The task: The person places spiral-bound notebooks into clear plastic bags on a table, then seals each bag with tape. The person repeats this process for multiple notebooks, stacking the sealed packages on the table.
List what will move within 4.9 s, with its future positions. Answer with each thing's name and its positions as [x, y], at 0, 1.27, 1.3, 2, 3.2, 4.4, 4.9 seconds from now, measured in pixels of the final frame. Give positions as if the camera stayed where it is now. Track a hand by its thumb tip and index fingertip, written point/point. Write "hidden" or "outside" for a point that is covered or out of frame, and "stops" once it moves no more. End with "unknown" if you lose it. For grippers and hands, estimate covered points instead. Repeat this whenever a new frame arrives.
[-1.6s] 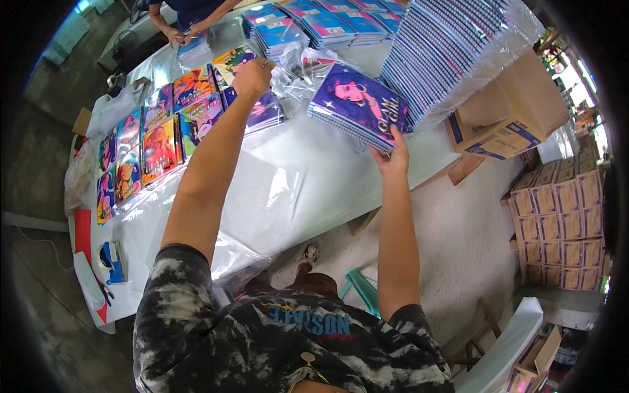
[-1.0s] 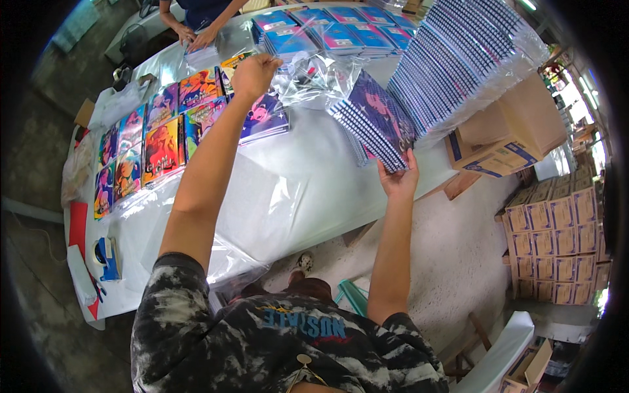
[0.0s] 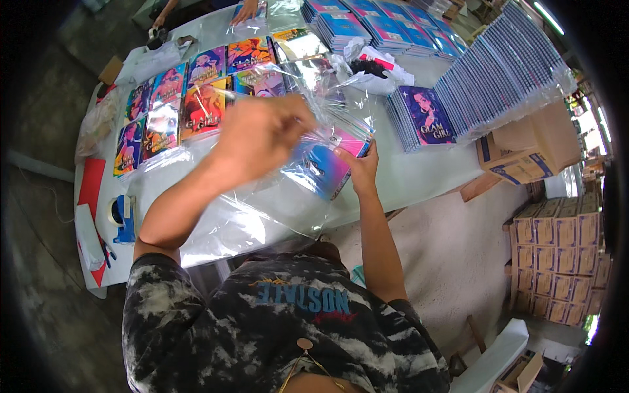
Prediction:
stack of spiral notebooks with purple cover: [330, 160] [269, 165] [271, 163] [261, 157] [279, 165] [279, 168] [251, 183]
clear plastic bag: [319, 123] [248, 197] [250, 196] [249, 176] [254, 189] [264, 193] [250, 203]
left hand: [301, 128]/[303, 123] [237, 192]/[214, 134] [243, 191]/[221, 134] [265, 191]/[250, 147] [114, 221]/[121, 224] [197, 194]/[209, 212] [244, 199]/[243, 210]
right hand: [335, 152]/[358, 132] [271, 180]/[298, 142] [270, 177]/[299, 140] [260, 185]/[262, 161] [280, 180]/[274, 182] [273, 185]/[271, 190] [254, 198]/[246, 162]

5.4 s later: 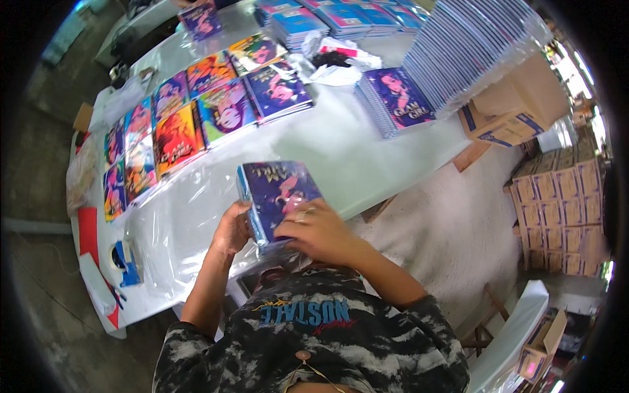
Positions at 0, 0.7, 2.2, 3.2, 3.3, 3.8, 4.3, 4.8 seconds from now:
stack of spiral notebooks with purple cover: [279, 199] [403, 89] stops
clear plastic bag: [277, 203] [408, 91] hidden hidden hidden hidden hidden hidden
clear plastic wrapping sheet: hidden hidden [85, 293] [107, 293] [107, 290] [96, 277] [168, 239] [214, 214]
left hand: [247, 203]/[261, 199] [365, 129]/[354, 103] [74, 348]/[70, 348] [88, 352]/[84, 350] [87, 347]/[83, 345] [81, 326]/[75, 321] [102, 276]/[99, 264] [129, 234]/[107, 243]
right hand: [293, 245]/[281, 232] [380, 221]/[381, 210] [199, 239]/[195, 216] [202, 242]/[183, 223] [204, 233]/[184, 216] [204, 258]/[198, 229] [180, 228]/[172, 226] [175, 216]/[169, 213]

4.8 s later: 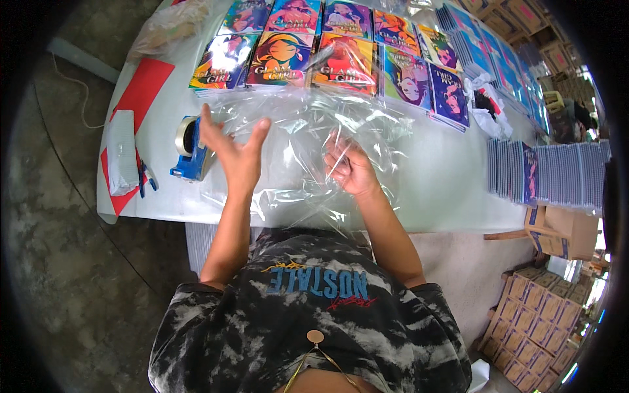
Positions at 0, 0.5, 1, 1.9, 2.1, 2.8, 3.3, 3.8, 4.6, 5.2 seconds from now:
clear plastic wrapping sheet: [319, 152] [315, 163] [310, 166] [310, 156] stops
left hand: [263, 120]/[206, 109] [258, 160]/[251, 147] [205, 179]/[205, 175] [226, 220]/[222, 219] [225, 232]/[225, 233] [150, 232]/[153, 230] [131, 191]/[125, 208] [135, 197]/[136, 195] [122, 179]/[118, 172] [119, 188]/[105, 183]
right hand: [342, 141]/[330, 132] [380, 151]/[375, 147] [402, 160]/[400, 158] [259, 187]/[253, 156] unknown

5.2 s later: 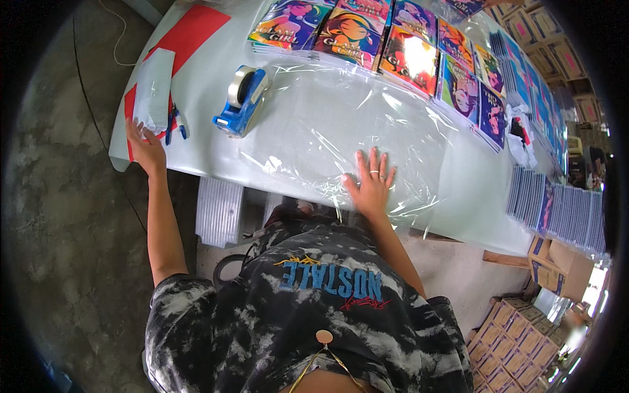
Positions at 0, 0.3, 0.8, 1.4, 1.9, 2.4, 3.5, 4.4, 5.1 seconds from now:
purple notebook with blue back: [492, 117] [492, 117] [492, 117] [492, 117] [492, 117] [492, 117] [378, 130] [398, 125] [398, 125]
notebook with woman in yellow headband: [350, 38] [350, 38] [350, 38] [350, 38] [350, 38] [350, 38] [339, 98] [343, 171] [343, 171]
green and purple notebook: [459, 89] [459, 89] [459, 89] [459, 89] [459, 89] [459, 89] [459, 89] [464, 71] [385, 117]
red and orange notebook: [410, 60] [410, 60] [410, 60] [410, 60] [410, 60] [410, 60] [410, 60] [411, 10] [351, 122]
left hand: [145, 127]/[130, 119] [142, 112]/[144, 114] [140, 98]/[145, 110] [112, 121]/[109, 126] [319, 165]/[310, 133] [342, 79]/[342, 60] [306, 80]/[300, 66] [393, 16]/[383, 13] [290, 23]/[269, 12]
right hand: [345, 178]/[361, 153] [347, 178]/[362, 155] [348, 178]/[363, 155] [345, 179]/[359, 155] [353, 185]/[372, 162] [461, 160]/[472, 151] [390, 142]/[382, 128] [475, 95]/[482, 88] [387, 137]/[401, 125]

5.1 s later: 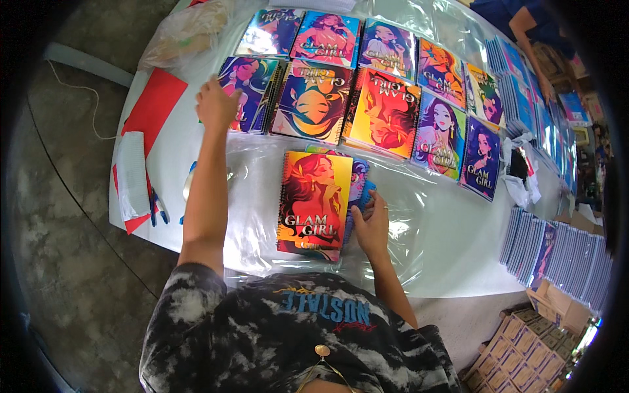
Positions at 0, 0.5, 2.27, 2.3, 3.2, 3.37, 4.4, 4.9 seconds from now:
yellow and violet notebook: [244, 92] [239, 89] [320, 202] [320, 202] [320, 202] [320, 202] hidden hidden
pink and cyan notebook: [326, 39] [326, 39] [306, 34] [301, 50] [306, 203] [307, 202] [301, 169] [301, 169]
lavender notebook with blue-pink back: [388, 49] [388, 49] [517, 164] [517, 171] [338, 237] [338, 237] hidden hidden
orange illustrated notebook: [441, 72] [441, 72] [441, 72] [441, 72] [441, 72] [445, 72] [328, 214] [337, 212]
yellow notebook with blue-pink back: [485, 95] [485, 95] [485, 95] [485, 95] [485, 95] [485, 95] [481, 97] [432, 118]
left hand: [240, 90]/[217, 81] [177, 80]/[189, 61] [276, 21]/[267, 36] [258, 34]/[255, 51] [283, 212]/[264, 192] [285, 211]/[269, 191] [324, 226]/[325, 198] [296, 209]/[283, 182]
right hand: [354, 209]/[372, 192] [400, 203]/[413, 187] [513, 188]/[523, 177] [514, 197]/[524, 186] [420, 118]/[417, 105] [430, 82]/[439, 77] [491, 115]/[504, 128] [431, 159]/[441, 147]

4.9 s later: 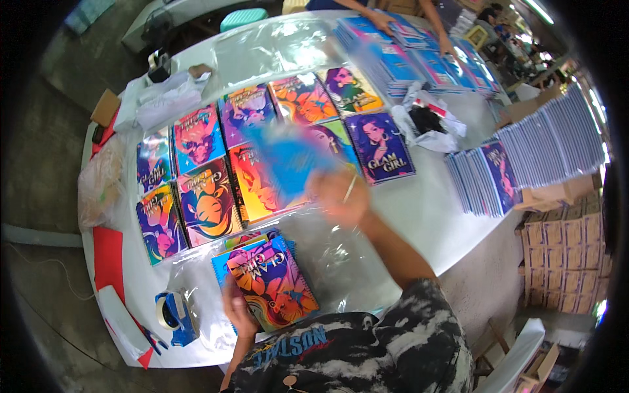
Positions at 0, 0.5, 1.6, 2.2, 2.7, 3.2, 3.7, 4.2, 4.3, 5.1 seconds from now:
clear plastic wrapping sheet: [300, 265] [300, 265] [300, 265] [300, 265] [300, 265] [300, 265] [300, 265] [272, 286] [274, 290] [273, 295]
orange illustrated notebook: [272, 282] [295, 298] hidden hidden hidden hidden hidden hidden hidden hidden
yellow notebook with blue-pink back: [293, 162] [256, 294] [280, 358] [279, 348] [295, 334] [277, 299] [267, 281] stops
stack of assorted spiral notebooks: hidden hidden [279, 328] [277, 322] [291, 310] [276, 282] [269, 278] stops
left hand: [240, 297]/[222, 280] [234, 276]/[220, 269] [269, 357]/[228, 307] [273, 348]/[241, 308] [262, 315]/[262, 303] [272, 322]/[254, 304] [254, 293]/[256, 296] [218, 302]/[204, 298] [216, 299]/[202, 295] [221, 318]/[205, 318]
right hand: [313, 197]/[311, 184] [280, 267]/[292, 254] [303, 353]/[313, 291] [296, 347]/[301, 299] [308, 300]/[304, 284] [290, 317]/[299, 289] [281, 293]/[295, 290] [347, 274]/[348, 266] [338, 278]/[338, 274] [348, 316]/[343, 309]

